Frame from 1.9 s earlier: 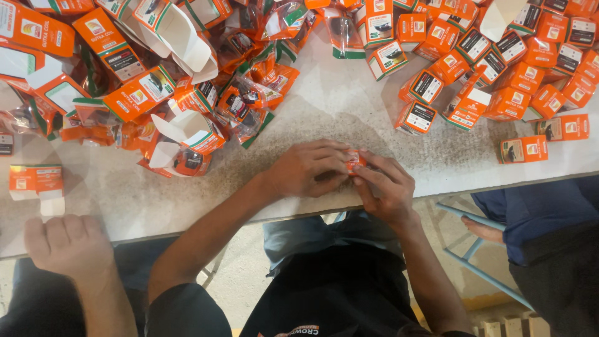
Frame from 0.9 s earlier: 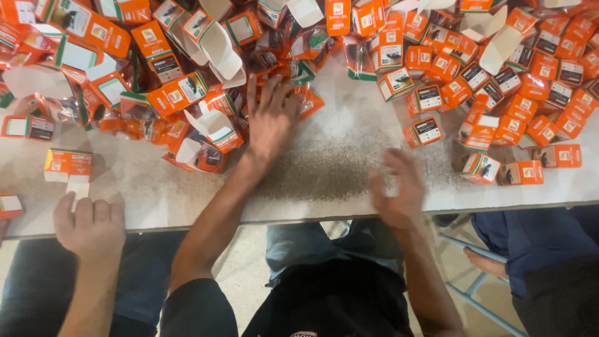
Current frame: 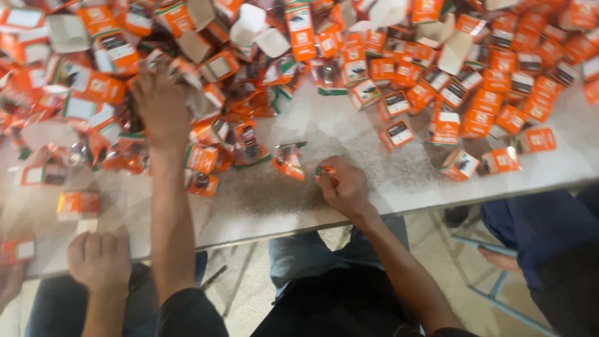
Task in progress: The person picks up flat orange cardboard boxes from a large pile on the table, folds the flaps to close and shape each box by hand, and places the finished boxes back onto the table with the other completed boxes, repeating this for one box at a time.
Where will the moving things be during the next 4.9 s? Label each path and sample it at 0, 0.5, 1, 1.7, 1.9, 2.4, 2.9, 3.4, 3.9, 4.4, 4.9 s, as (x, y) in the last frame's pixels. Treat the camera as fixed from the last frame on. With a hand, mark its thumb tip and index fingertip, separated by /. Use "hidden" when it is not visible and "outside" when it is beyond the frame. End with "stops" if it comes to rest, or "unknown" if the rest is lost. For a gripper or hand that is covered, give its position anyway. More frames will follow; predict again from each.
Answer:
small orange cardboard box: (264, 165) (319, 174) (354, 179) (343, 164) (341, 170) (345, 170) (344, 163) (345, 164) (345, 162) (343, 168) (343, 167)
orange and clear plastic packet: (326, 174) (353, 186) (393, 188) (347, 164) (342, 172) hidden hidden hidden hidden hidden hidden
left hand: (172, 86)/(173, 72) (319, 186)/(322, 171) (352, 195)/(356, 179) (346, 186)/(346, 139) (348, 189)/(352, 143) (346, 191)/(349, 145) (344, 179)/(339, 156) (338, 184)/(343, 163) (339, 184)/(343, 169) (336, 180)/(340, 163) (337, 183)/(337, 172)
right hand: (323, 171)/(322, 165) (358, 176)/(354, 171) (383, 204)/(402, 178) (349, 167)/(353, 154) (347, 168)/(352, 165) (335, 203)/(344, 168) (345, 182)/(354, 160) (344, 185)/(349, 164) (346, 182)/(346, 167) (349, 178)/(355, 169) (351, 176)/(350, 169)

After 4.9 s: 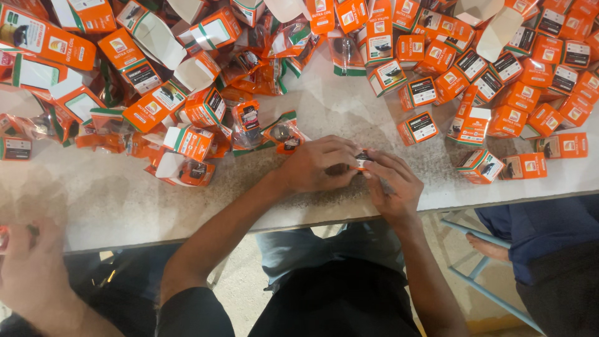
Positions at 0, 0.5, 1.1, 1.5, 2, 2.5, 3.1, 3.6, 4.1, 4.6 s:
small orange cardboard box: (361, 162) (361, 162) (450, 142) stops
small orange cardboard box: (471, 125) (471, 125) (471, 125) (522, 101) (344, 145) (345, 130) (348, 149) (351, 152) stops
orange and clear plastic packet: (347, 56) (347, 56) (347, 56) (347, 56) (348, 55) (386, 96) (376, 155) (377, 144) (363, 148) (357, 149)
left hand: (349, 176)/(351, 164) (342, 180)/(358, 167) (343, 169)/(355, 159) (353, 165)/(358, 135) (350, 168)/(350, 124) (338, 144)/(346, 108) (353, 167)/(355, 121) (360, 178)/(352, 127) (357, 178)/(354, 130) (357, 178)/(356, 137)
right hand: (366, 170)/(366, 162) (358, 182)/(362, 173) (468, 120)/(493, 100) (498, 99)/(501, 103) (336, 83)/(344, 55) (377, 111)/(381, 75) (373, 168)/(393, 145) (375, 159)/(392, 163) (355, 188)/(368, 156) (356, 165)/(351, 151)

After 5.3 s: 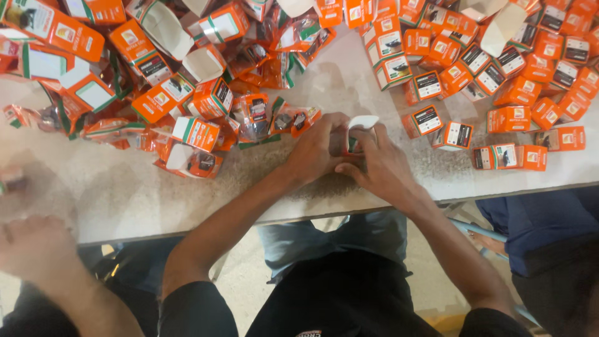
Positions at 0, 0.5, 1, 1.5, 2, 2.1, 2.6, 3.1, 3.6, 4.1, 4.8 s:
small orange cardboard box: (357, 139) (366, 134) (365, 135) (360, 144) (359, 143) (361, 143) (360, 143) (434, 144) stops
small orange cardboard box: hidden hidden hidden hidden hidden hidden hidden hidden outside (319, 134) (347, 195)
orange and clear plastic packet: (295, 120) (295, 120) (295, 120) (295, 120) (295, 120) (295, 120) (295, 120) (347, 161) (374, 177) (388, 165) (378, 159)
left hand: (353, 159)/(345, 122) (352, 156)/(364, 131) (355, 156)/(364, 132) (345, 157)/(353, 141) (346, 156)/(352, 146) (347, 158)/(350, 149) (342, 162)/(351, 151) (339, 171)/(334, 150) outside (326, 129)/(323, 106) (347, 212)/(347, 194)
right hand: (342, 169)/(357, 133) (361, 155)/(368, 127) (360, 156)/(365, 133) (365, 157)/(372, 152) (364, 152)/(363, 145) (364, 153)/(365, 147) (356, 163)/(361, 155) (352, 183)/(363, 148) (372, 179)/(357, 168) (384, 173)/(372, 157) (380, 165)/(372, 145)

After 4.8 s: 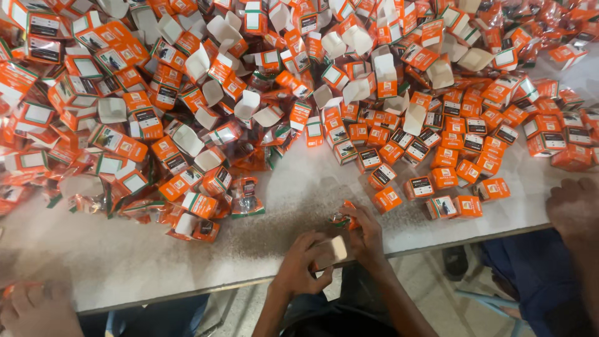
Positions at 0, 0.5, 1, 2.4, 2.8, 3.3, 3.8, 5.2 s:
small orange cardboard box: (328, 253) (314, 238) (320, 227) (327, 239) (326, 234) (323, 234) (323, 236) (324, 244)
orange and clear plastic packet: (346, 217) (355, 215) (349, 221) (326, 241) (326, 236) hidden hidden hidden
left hand: (331, 269)/(328, 252) (316, 256)/(318, 233) (331, 247)/(308, 209) (331, 262)/(322, 222) (327, 250)/(318, 227) (322, 250)/(315, 225) (323, 257)/(324, 236) (327, 271)/(317, 259)
right hand: (353, 224)/(342, 208) (358, 222)/(354, 203) (344, 226)/(354, 207) (318, 265)/(330, 235) (328, 254)/(339, 224) (321, 252)/(326, 231) (326, 258)/(326, 236) (329, 256)/(329, 248)

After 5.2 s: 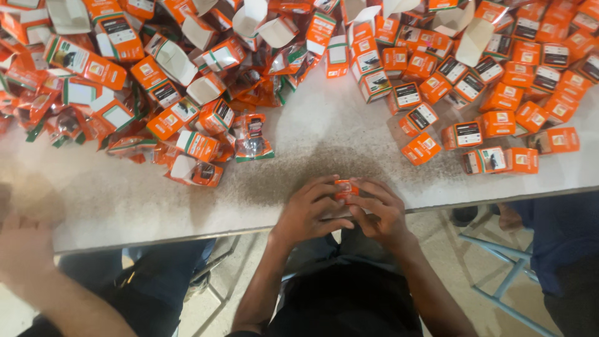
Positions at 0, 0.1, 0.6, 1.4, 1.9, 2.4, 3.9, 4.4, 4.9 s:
small orange cardboard box: (345, 191) (345, 190) (399, 129) stops
small orange cardboard box: (249, 20) (249, 20) (249, 20) (317, 109) (329, 167) (335, 171) (340, 167) (339, 171) (336, 175)
orange and clear plastic packet: (252, 137) (252, 137) (260, 146) (364, 223) (349, 167) (345, 166) (338, 166) hidden hidden
left hand: (346, 220)/(336, 207) (347, 223)/(337, 207) (279, 146)/(275, 128) (312, 101)/(321, 90) (324, 159)/(329, 149) (341, 185)/(336, 151) (340, 180)/(329, 155) (331, 186)/(335, 175) (333, 193)/(334, 180)
right hand: (349, 204)/(350, 196) (350, 208)/(350, 199) (358, 184)/(364, 159) (369, 212)/(364, 219) (349, 182)/(362, 160) (348, 173)/(358, 156) (342, 183)/(351, 157) (345, 185)/(344, 174) (344, 187)/(341, 175)

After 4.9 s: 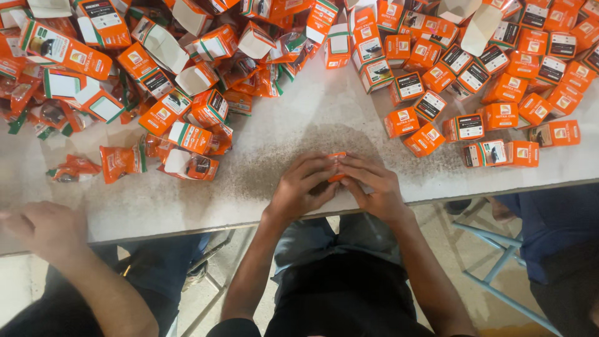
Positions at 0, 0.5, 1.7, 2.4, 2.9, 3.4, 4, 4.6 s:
small orange cardboard box: (337, 167) (336, 168) (401, 158) stops
small orange cardboard box: hidden hidden (267, 123) (328, 176) (330, 178) (332, 179) (325, 180) (328, 176)
orange and clear plastic packet: hidden hidden (283, 54) (351, 182) (334, 174) (331, 180) hidden hidden
left hand: (333, 185)/(335, 172) (332, 190)/(329, 182) (291, 119)/(268, 94) (341, 192)/(327, 141) (342, 194)/(333, 146) (341, 194)/(329, 147) outside outside
right hand: (344, 178)/(341, 167) (342, 190)/(342, 175) (274, 60)/(270, 42) (352, 190)/(351, 173) (337, 180)/(337, 165) (323, 211)/(326, 175) (320, 199)/(321, 177) (321, 194)/(323, 171)

